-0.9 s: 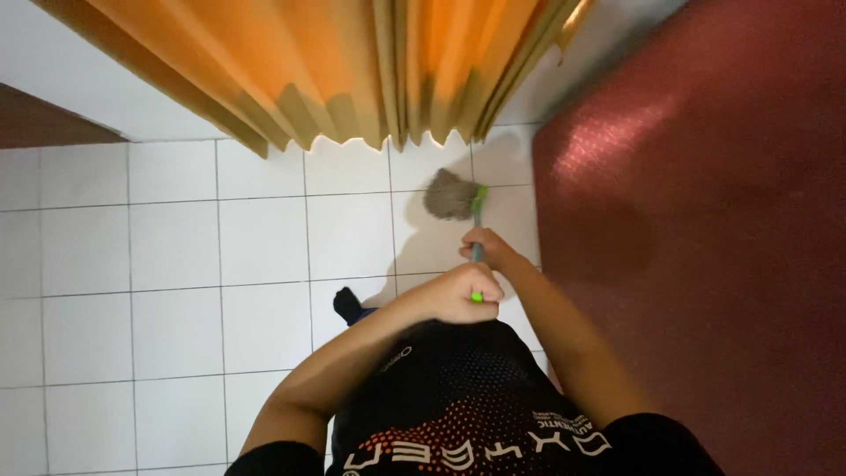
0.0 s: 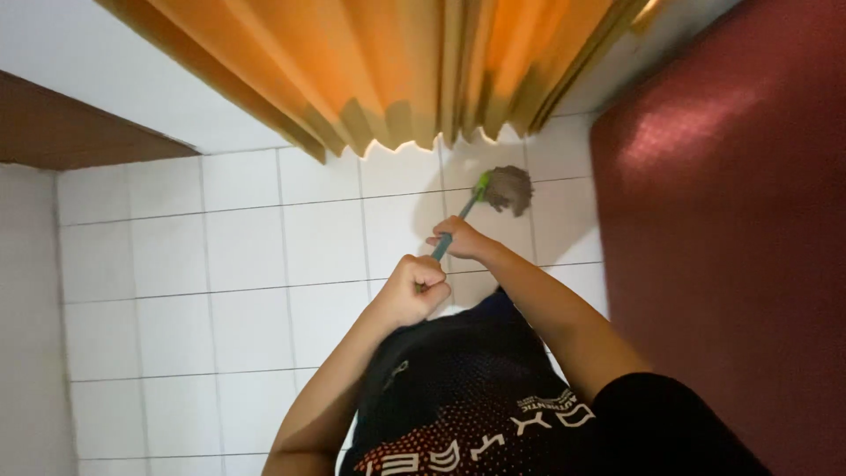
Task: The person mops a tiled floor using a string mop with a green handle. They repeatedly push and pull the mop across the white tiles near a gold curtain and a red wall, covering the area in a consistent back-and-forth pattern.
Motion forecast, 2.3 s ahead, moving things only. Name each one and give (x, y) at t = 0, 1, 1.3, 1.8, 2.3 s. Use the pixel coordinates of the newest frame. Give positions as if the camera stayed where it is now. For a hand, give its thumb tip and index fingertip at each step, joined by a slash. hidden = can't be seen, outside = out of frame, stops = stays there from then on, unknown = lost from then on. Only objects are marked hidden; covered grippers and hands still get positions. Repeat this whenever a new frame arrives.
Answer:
string mop with green handle: (472, 204) (449, 224) (534, 208) (525, 207) (375, 254)
left hand: (449, 284)/(421, 298) (529, 319)/(500, 318) (531, 284)/(505, 289) (492, 283)/(467, 292) (450, 320)/(425, 335)
right hand: (423, 242)/(445, 243) (444, 267)/(453, 265) (501, 238)/(508, 238) (466, 245)/(479, 246) (375, 295)/(379, 287)

